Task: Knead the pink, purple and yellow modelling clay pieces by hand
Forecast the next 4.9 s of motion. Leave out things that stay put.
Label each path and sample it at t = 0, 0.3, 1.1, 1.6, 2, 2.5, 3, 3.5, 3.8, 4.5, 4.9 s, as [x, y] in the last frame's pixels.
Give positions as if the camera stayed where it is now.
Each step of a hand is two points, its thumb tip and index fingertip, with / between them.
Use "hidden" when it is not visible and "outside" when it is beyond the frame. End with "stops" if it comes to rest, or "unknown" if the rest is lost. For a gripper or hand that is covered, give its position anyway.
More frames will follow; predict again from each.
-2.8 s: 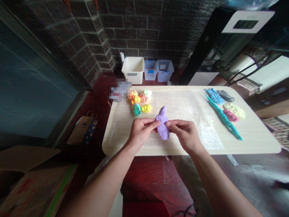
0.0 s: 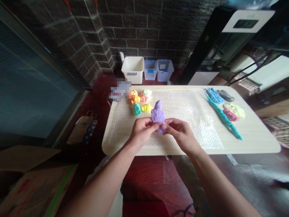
purple modelling clay piece: [158, 117] [161, 116] [162, 117] [164, 113] [163, 113] [160, 111] [161, 111] [160, 111] [152, 115] [167, 128] [167, 131]
left hand: [165, 124]/[163, 123] [164, 123]/[164, 124] [165, 125]/[163, 126] [166, 125]/[164, 123] [166, 124]/[163, 123] [165, 124]/[159, 122] [165, 126]/[160, 124] [164, 124]/[162, 124] [161, 119]/[157, 111] [177, 141]/[173, 136] [171, 129]/[173, 133]
right hand: [162, 127]/[160, 124] [161, 127]/[158, 126] [162, 126]/[161, 128] [164, 125]/[161, 123] [164, 125]/[162, 124] [161, 130]/[159, 126] [162, 129]/[160, 128] [162, 128]/[161, 128] [160, 130]/[158, 126] [171, 119]/[169, 124] [174, 122]/[167, 119]

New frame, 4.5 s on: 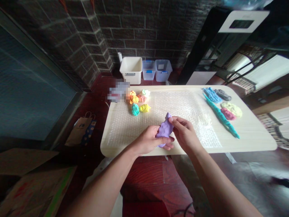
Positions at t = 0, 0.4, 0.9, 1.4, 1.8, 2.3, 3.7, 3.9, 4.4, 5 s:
purple modelling clay piece: [165, 128] [165, 131] [159, 131] [156, 138] [157, 138] [160, 131] [158, 134] [156, 138] [158, 130] [155, 130]
left hand: [176, 141]/[171, 136] [169, 129]/[171, 133] [170, 127]/[166, 129] [166, 133]/[165, 137] [165, 135]/[164, 141] [163, 134]/[162, 135] [163, 133]/[163, 139] [163, 133]/[161, 141] [164, 132]/[162, 134] [163, 130]/[163, 128]
right hand: [169, 119]/[167, 124] [172, 122]/[165, 119] [168, 121]/[165, 119] [165, 135]/[161, 129] [165, 139]/[161, 129] [165, 134]/[161, 130] [164, 138]/[160, 130] [164, 138]/[160, 133] [165, 130]/[162, 128] [166, 134]/[164, 128]

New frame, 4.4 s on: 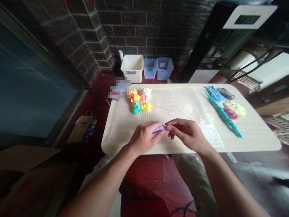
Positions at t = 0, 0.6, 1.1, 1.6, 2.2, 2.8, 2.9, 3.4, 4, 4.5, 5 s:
purple modelling clay piece: [159, 129] [157, 129] [156, 129] [163, 128] [159, 128] [159, 131] [157, 129] [157, 131] [155, 133] [155, 133] [154, 137]
left hand: [165, 131]/[163, 133] [164, 129]/[165, 127] [165, 129]/[165, 126] [166, 132]/[167, 124] [164, 129]/[165, 130] [164, 128]/[161, 136] [164, 130]/[162, 135] [165, 133]/[161, 138] [165, 131]/[164, 132] stops
right hand: [167, 129]/[163, 127] [167, 132]/[166, 126] [167, 134]/[167, 127] [169, 127]/[168, 123] [167, 130]/[163, 127] [166, 133]/[163, 128] [166, 133]/[163, 129] [166, 134]/[160, 128] [165, 135]/[160, 128] [165, 135]/[161, 127] [162, 138]/[157, 130]

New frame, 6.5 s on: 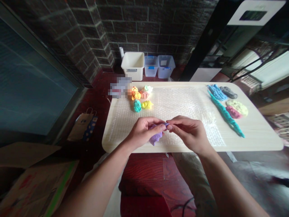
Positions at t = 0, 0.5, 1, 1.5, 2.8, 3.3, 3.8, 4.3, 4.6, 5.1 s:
purple modelling clay piece: [157, 136] [160, 137] [162, 137] [166, 136] [159, 138] [160, 134] [160, 129] [161, 127] [159, 128] [157, 130]
left hand: [168, 127]/[168, 126] [167, 126]/[167, 123] [168, 126]/[166, 123] [169, 125]/[170, 123] [170, 130]/[166, 124] [168, 128]/[164, 122] [170, 129]/[164, 122] [170, 130]/[166, 123] stops

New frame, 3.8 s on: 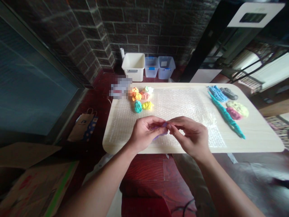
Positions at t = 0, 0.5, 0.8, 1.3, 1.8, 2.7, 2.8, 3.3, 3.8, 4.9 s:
purple modelling clay piece: [160, 130] [162, 128] [159, 129] [158, 131] [157, 127] [159, 130] [156, 136] [123, 157] [135, 153] [145, 119]
left hand: [170, 130]/[165, 124] [171, 131]/[167, 124] [167, 127]/[167, 124] [166, 126]/[168, 123] [167, 125]/[167, 124] [170, 111]/[166, 113] [170, 109]/[166, 111] [133, 130]/[139, 135] [145, 125]/[147, 131] [150, 103]/[153, 110]
right hand: [169, 128]/[165, 125] [168, 128]/[170, 124] [169, 127]/[168, 124] [168, 127]/[164, 123] [168, 125]/[164, 122] [170, 115]/[156, 103] [167, 115]/[154, 100] [130, 141]/[126, 124] [144, 125]/[141, 122] [149, 102]/[147, 102]

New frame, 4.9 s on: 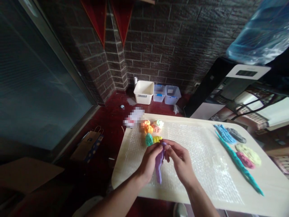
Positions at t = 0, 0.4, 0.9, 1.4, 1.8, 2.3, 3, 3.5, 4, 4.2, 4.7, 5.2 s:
purple modelling clay piece: [159, 163] [164, 173] [166, 164] [163, 166] [162, 163] [162, 162] [162, 163] [160, 160] [163, 154] [160, 156] [160, 155] [163, 154]
left hand: [164, 146]/[166, 152] [171, 158]/[169, 157] [170, 152]/[170, 153] [171, 155]/[170, 158] [170, 153]/[170, 154] [170, 154]/[169, 152] [170, 153]/[169, 152] [167, 149]/[168, 151] [169, 156]/[170, 158] [168, 154]/[167, 152] [167, 154]/[168, 154] [167, 154]/[167, 152]
right hand: [165, 147]/[162, 145] [168, 154]/[167, 151] [171, 153]/[168, 148] [170, 157]/[165, 150] [169, 156]/[166, 147] [169, 155]/[166, 149] [170, 157]/[166, 148] [170, 155]/[166, 148] [169, 155]/[167, 150] [170, 155]/[167, 151] [170, 156]/[165, 151] [169, 155]/[167, 149]

